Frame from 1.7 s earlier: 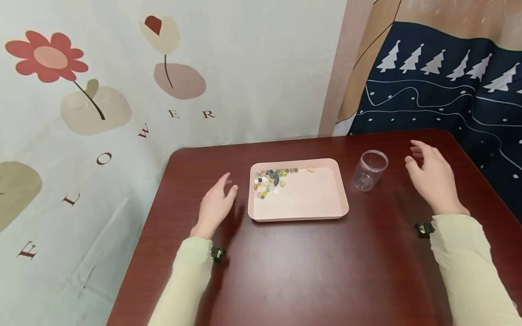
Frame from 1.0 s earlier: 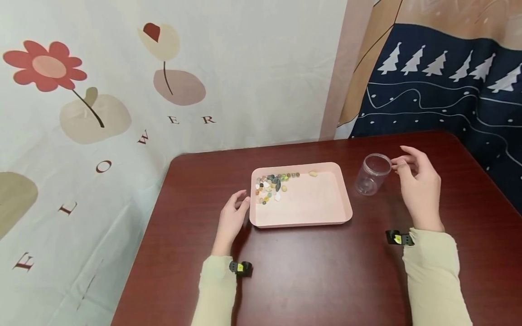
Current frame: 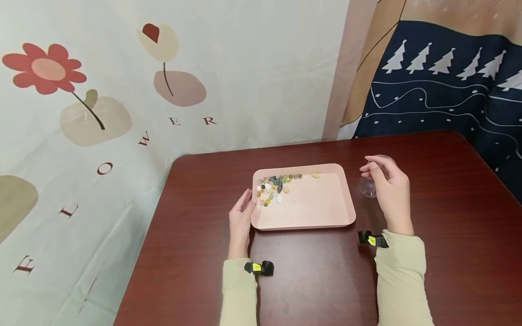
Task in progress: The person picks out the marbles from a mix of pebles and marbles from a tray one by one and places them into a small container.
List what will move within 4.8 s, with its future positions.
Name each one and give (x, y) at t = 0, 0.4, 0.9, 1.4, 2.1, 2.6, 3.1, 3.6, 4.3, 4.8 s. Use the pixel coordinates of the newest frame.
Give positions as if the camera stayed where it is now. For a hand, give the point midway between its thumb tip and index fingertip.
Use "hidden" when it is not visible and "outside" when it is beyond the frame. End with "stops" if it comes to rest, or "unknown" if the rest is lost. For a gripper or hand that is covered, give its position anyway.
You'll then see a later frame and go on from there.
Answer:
right hand: (362, 160) (348, 161) (335, 165) (324, 169) (302, 164) (298, 164) (295, 168) (292, 175) (292, 177) (296, 183)

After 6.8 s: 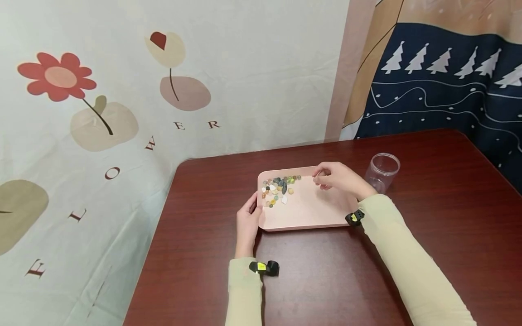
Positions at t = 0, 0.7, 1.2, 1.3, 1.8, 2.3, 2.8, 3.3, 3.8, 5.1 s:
gray-green glass marble: (315, 177) (323, 181) (328, 183) (329, 183) (331, 183) (336, 177) (343, 173) (355, 170) (366, 167) (383, 166)
right hand: (308, 179) (316, 183) (322, 184) (322, 185) (325, 185) (330, 178) (337, 175) (349, 171) (362, 169) (379, 167)

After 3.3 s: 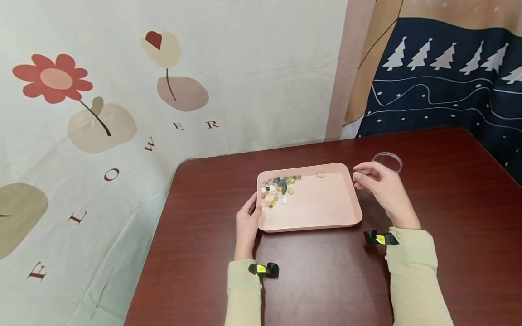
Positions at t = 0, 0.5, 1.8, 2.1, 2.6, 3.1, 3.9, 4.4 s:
gray-green glass marble: (355, 170) (366, 167) (384, 166) (387, 164) stops
right hand: (349, 172) (362, 169) (380, 167) (384, 167) stops

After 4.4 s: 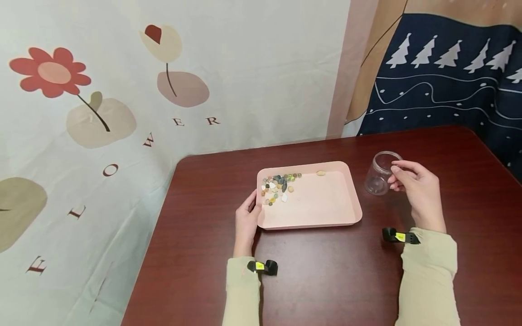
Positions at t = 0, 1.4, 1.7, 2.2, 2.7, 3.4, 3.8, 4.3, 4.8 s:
right hand: (388, 167) (388, 166) (389, 165) (387, 164) (379, 164) (361, 167) (350, 168) (338, 168) (328, 169)

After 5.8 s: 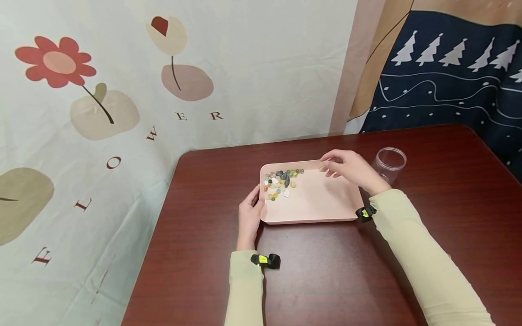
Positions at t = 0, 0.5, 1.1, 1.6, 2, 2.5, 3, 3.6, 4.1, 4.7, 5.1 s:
right hand: (316, 163) (310, 164) (305, 169) (300, 170) (297, 170) (294, 172) (294, 172) (295, 173) stops

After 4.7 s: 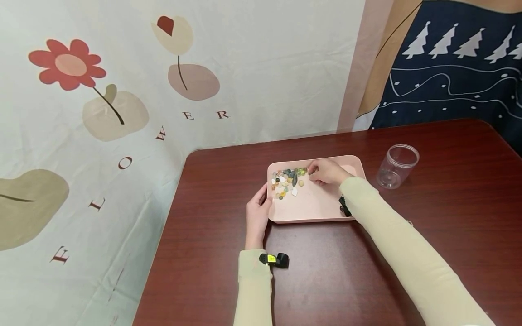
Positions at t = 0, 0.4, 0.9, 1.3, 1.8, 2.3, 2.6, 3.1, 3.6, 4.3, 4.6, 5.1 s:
gray-green glass marble: (309, 172) (309, 172) (310, 174) (311, 173) (313, 174) (310, 174) (311, 173) (314, 172) (316, 173) (321, 173) (324, 175) (327, 177)
right hand: (302, 176) (303, 175) (304, 178) (306, 178) (306, 177) (304, 177) (304, 177) (308, 175) (311, 174) (315, 175) (318, 177) (321, 179)

